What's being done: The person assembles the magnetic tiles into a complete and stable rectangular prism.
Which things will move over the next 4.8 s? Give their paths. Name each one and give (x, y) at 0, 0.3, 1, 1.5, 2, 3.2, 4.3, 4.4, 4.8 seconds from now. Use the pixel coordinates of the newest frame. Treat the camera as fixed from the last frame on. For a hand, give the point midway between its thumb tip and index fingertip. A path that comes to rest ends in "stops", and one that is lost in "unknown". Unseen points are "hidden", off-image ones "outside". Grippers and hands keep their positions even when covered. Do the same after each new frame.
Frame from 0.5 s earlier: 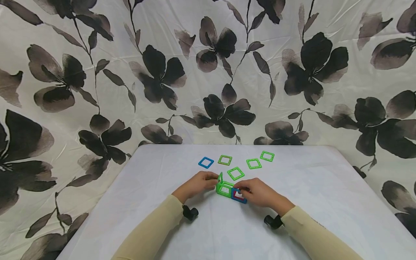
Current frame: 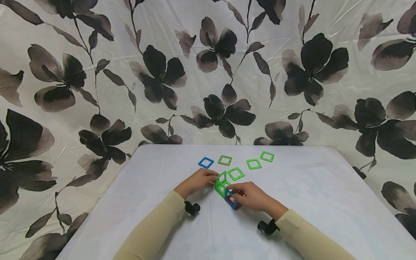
right hand: (223, 191) (218, 191) (211, 186) (210, 185) (219, 183) (231, 176) stops

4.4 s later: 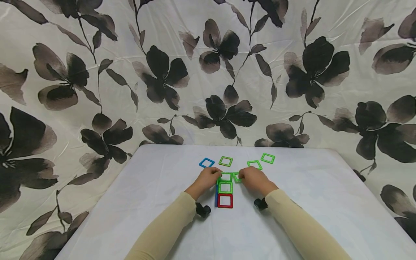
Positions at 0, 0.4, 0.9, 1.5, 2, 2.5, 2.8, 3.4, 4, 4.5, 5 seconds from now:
green square magnetic tile: (239, 177) (240, 178) (239, 180) (239, 183) (236, 184) stops
right hand: (234, 178) (233, 178) (232, 177) (230, 176) (227, 176) (227, 176) stops

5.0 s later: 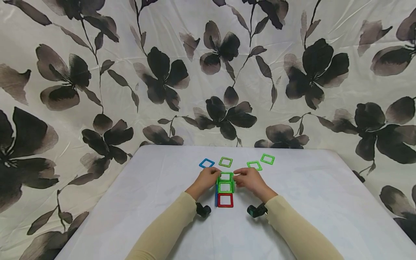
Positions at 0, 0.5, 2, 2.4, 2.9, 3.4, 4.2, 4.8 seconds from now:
green square magnetic tile: (255, 166) (255, 166) (255, 167) (255, 169) (253, 171) (251, 176) (247, 183) (244, 191)
right hand: (227, 174) (234, 172) (248, 171) (247, 171) (245, 173) (242, 176) (236, 181) (235, 185)

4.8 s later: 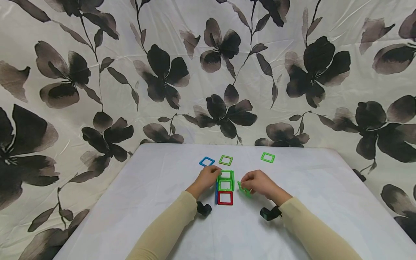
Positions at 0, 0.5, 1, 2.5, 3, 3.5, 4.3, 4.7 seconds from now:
green square magnetic tile: (244, 189) (242, 193) (239, 194) (234, 195) (234, 195) (234, 195) (235, 198) (235, 199)
right hand: (235, 183) (234, 186) (231, 187) (227, 186) (227, 186) (229, 184) (231, 169) (228, 171)

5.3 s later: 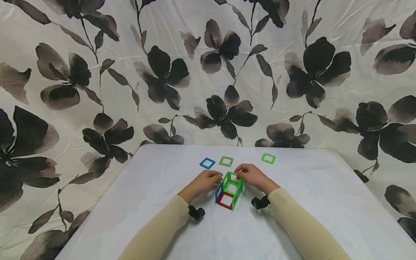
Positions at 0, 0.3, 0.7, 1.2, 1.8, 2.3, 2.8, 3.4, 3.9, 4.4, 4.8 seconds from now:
multicolored magnetic tile assembly: (229, 191) (231, 191) (231, 191) (233, 191) (239, 188) (244, 187) (248, 185) stops
green square magnetic tile: (241, 186) (243, 187) (244, 187) (245, 189) (249, 190) (253, 192) (255, 192) stops
green square magnetic tile: (235, 199) (235, 199) (235, 199) (235, 199) (236, 196) (237, 193) (240, 192) stops
left hand: (216, 175) (215, 185) (213, 192) (215, 193) (218, 186) (223, 182) (227, 182) (228, 183) (225, 181) (214, 169) (205, 164)
right hand: (230, 172) (231, 173) (232, 173) (234, 173) (245, 174) (251, 177) (255, 178) (257, 179) stops

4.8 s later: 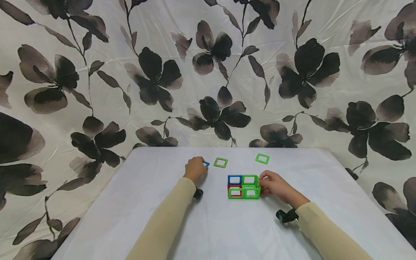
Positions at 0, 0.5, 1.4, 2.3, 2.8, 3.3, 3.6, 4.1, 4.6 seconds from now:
blue square magnetic tile: (202, 164) (202, 164) (203, 164) (207, 168) (210, 171) (214, 174) (216, 176) (221, 180) (224, 184)
left hand: (199, 165) (197, 165) (198, 165) (202, 169) (206, 172) (211, 176) (213, 178) (217, 182) (220, 184)

